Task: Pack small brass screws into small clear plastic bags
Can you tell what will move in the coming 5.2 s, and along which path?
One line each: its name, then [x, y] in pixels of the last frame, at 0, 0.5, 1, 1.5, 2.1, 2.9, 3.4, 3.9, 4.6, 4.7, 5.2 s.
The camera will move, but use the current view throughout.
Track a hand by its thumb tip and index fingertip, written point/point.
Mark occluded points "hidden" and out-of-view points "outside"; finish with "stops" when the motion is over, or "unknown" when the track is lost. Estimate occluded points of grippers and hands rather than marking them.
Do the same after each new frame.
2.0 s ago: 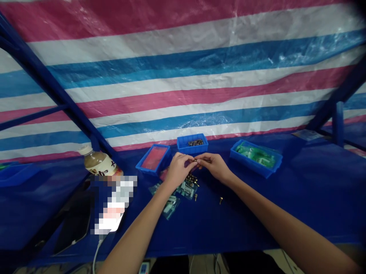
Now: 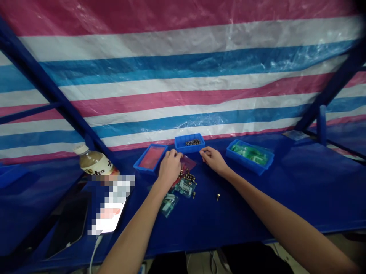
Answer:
left hand: [178, 161]/[183, 158] [179, 162]/[182, 160] [186, 163]/[190, 162] [193, 163]/[192, 162] [189, 157]/[186, 151] [180, 154]/[179, 150] [179, 153]/[178, 150] [179, 155]/[178, 152] [183, 156]/[185, 155] stops
right hand: [201, 153]/[200, 154] [191, 171]/[190, 171] [194, 163]/[194, 166] [196, 161]/[195, 166] [194, 162]/[194, 163] [204, 160]/[204, 161] [197, 153]/[196, 147] [196, 164]/[195, 165] [207, 149]/[204, 147] [208, 149]/[206, 149] [210, 145]/[206, 144]

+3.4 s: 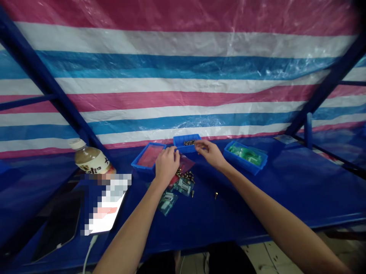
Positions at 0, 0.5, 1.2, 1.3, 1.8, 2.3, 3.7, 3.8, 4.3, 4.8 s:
left hand: [178, 151]/[177, 148] [177, 153]/[177, 151] [182, 155]/[183, 154] [182, 155]/[183, 154] [183, 155]/[184, 154] [184, 156]/[184, 155] [181, 154]/[178, 144] [181, 154]/[178, 145] [181, 155]/[179, 145] [173, 155]/[180, 146]
right hand: [196, 152]/[194, 146] [194, 162]/[193, 164] [204, 149]/[202, 147] [205, 149]/[203, 148] [209, 144]/[205, 143] [198, 123]/[202, 100] [202, 145]/[198, 140] [198, 142]/[197, 141] [200, 134]/[199, 135] [195, 150]/[193, 149]

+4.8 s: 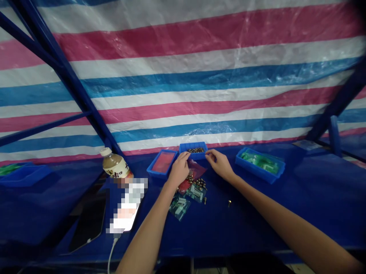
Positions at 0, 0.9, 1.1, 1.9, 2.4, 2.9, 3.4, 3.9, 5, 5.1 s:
pink translucent plastic bag: [196, 169] [196, 169] [196, 169] [203, 167] [209, 159] [218, 154] [207, 150] [204, 164] [189, 149] [170, 147]
small clear bag of screws: hidden hidden hidden hidden [199, 168] [210, 159] [203, 162] hidden [199, 171] [199, 171]
left hand: [185, 161]/[192, 153] [188, 159]/[194, 154] [188, 159]/[196, 156] [203, 172]/[201, 165] [203, 171]/[203, 164] [203, 163]/[198, 151] [200, 158]/[198, 156] [190, 158]/[197, 158] [179, 147]/[176, 145] [163, 143]/[160, 141]
right hand: [206, 156]/[205, 156] [196, 170]/[195, 172] [197, 167]/[196, 168] [205, 160]/[203, 163] [218, 149]/[214, 150] [230, 141]/[228, 141] [208, 158]/[204, 154] [212, 158]/[207, 160] [203, 166]/[202, 167] [204, 162]/[204, 165]

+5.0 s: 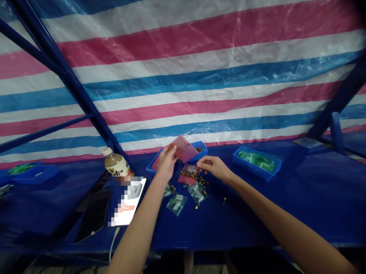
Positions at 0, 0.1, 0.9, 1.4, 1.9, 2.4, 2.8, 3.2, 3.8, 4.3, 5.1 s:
pink translucent plastic bag: [184, 149] [165, 147] [162, 158] [167, 157] [167, 154] [163, 160] stops
left hand: [175, 147]/[173, 145] [160, 143]/[158, 141] [163, 154]/[161, 149] [169, 154]/[171, 155] [167, 157]/[169, 151] [188, 162]/[194, 156] [201, 168]/[198, 166] [199, 166]/[200, 163] [195, 165]/[198, 158] [186, 166]/[191, 167] [185, 164]/[189, 165]
right hand: [198, 165]/[198, 166] [200, 161]/[200, 165] [201, 160]/[199, 163] [202, 160]/[201, 165] [216, 156]/[211, 155] [209, 168]/[210, 168] [198, 163]/[200, 168] [198, 163]/[200, 167] [203, 157]/[204, 160] [202, 168]/[197, 166] [199, 171]/[198, 170]

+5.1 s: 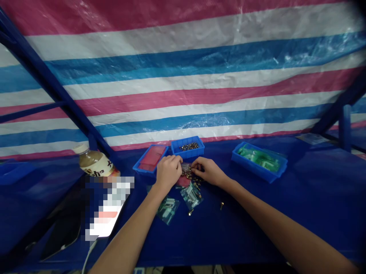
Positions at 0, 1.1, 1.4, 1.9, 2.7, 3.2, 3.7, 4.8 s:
left hand: [177, 162]/[183, 163] [191, 165]/[195, 160] [184, 160]/[187, 150] [179, 160]/[184, 155] [192, 167]/[191, 165] [192, 168]/[190, 167] [191, 169]/[190, 169] [184, 161]/[188, 154]
right hand: [194, 170]/[192, 169] [195, 164]/[195, 167] [198, 152]/[197, 151] [203, 181]/[201, 177] [193, 165]/[192, 160] [194, 166]/[193, 165] [195, 169]/[195, 170] [199, 154]/[201, 158]

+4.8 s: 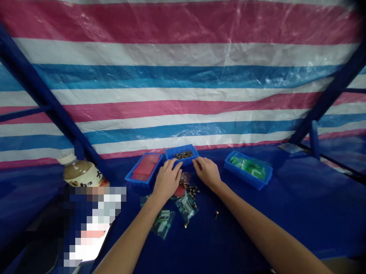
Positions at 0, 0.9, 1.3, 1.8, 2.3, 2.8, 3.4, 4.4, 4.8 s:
left hand: [180, 170]/[183, 162] [180, 174]/[182, 171] [181, 173]/[182, 171] [182, 170]/[180, 170] [182, 170]/[180, 169] [189, 174]/[191, 169] [189, 175]/[188, 172] [177, 166]/[177, 164] [180, 168]/[179, 167]
right hand: [195, 162]/[196, 166] [187, 132]/[181, 126] [195, 165]/[192, 164] [192, 182]/[188, 180] [191, 181]/[189, 181] [192, 172]/[191, 173] [192, 170]/[191, 174] [188, 181]/[189, 178] [189, 180]/[191, 180]

